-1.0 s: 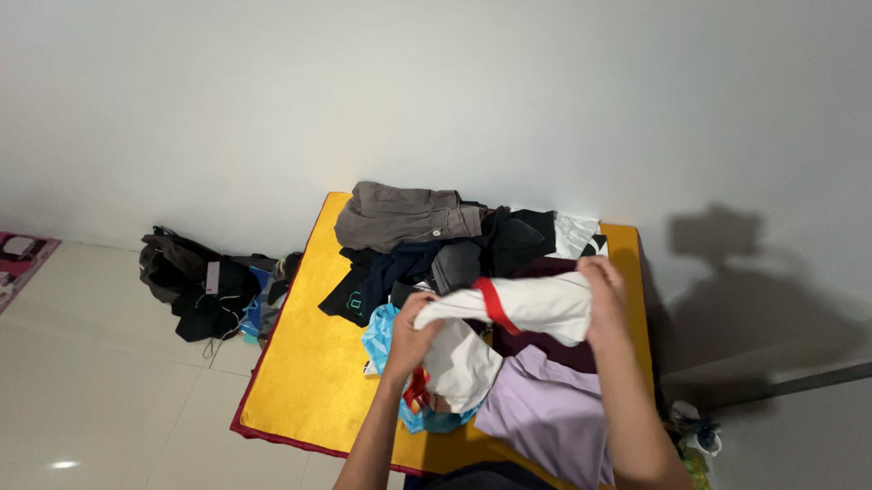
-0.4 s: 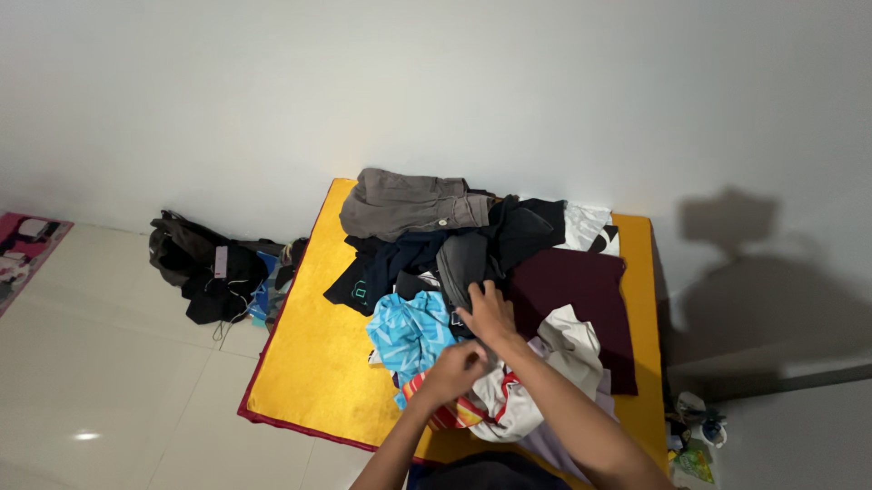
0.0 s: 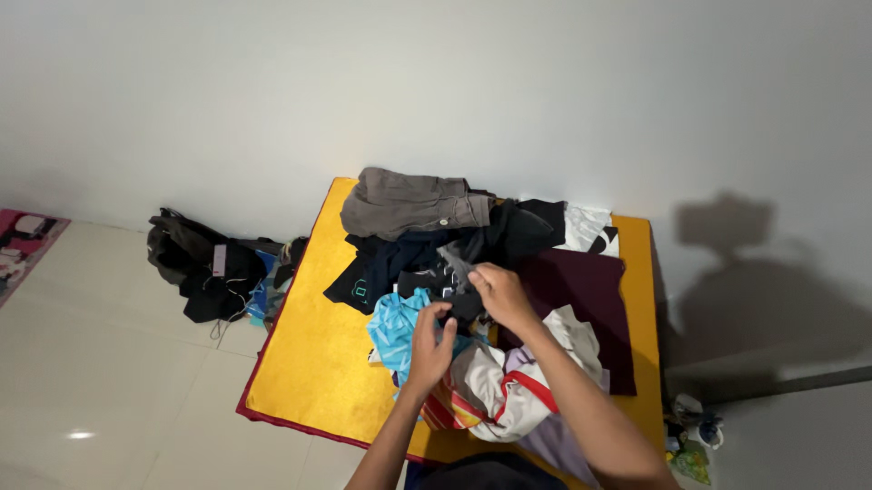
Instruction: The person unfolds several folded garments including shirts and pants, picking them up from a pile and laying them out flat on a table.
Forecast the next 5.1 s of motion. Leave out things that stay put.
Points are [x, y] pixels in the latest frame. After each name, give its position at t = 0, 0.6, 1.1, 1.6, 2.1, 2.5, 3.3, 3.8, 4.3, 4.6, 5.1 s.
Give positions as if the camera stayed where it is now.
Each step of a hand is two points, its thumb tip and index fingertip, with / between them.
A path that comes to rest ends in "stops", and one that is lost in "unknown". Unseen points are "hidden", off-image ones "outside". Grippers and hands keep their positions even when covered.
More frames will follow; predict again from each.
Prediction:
black and dark grey printed T-shirt: [477, 269] [501, 285] [467, 284] [460, 289] [467, 342] [467, 345] [457, 306] [459, 320] [463, 320] [458, 310] [449, 194]
left hand: [450, 321]/[447, 312] [468, 301]/[472, 277] [376, 292]/[377, 262] [334, 312]/[346, 296] [406, 348]/[394, 340] [402, 336]/[394, 349] [387, 331]/[392, 335] [385, 354]/[384, 357] [445, 406]/[447, 351] [426, 365]/[433, 351] [384, 199]/[384, 189]
right hand: [472, 276]/[481, 279] [525, 237]/[509, 254] [543, 249]/[532, 229] [568, 248]/[549, 254] [535, 320]/[540, 316] [522, 309]/[532, 319] [535, 292]/[537, 282] [539, 321]/[536, 308] [503, 382]/[499, 324] [523, 342]/[515, 326] [510, 190]/[511, 168]

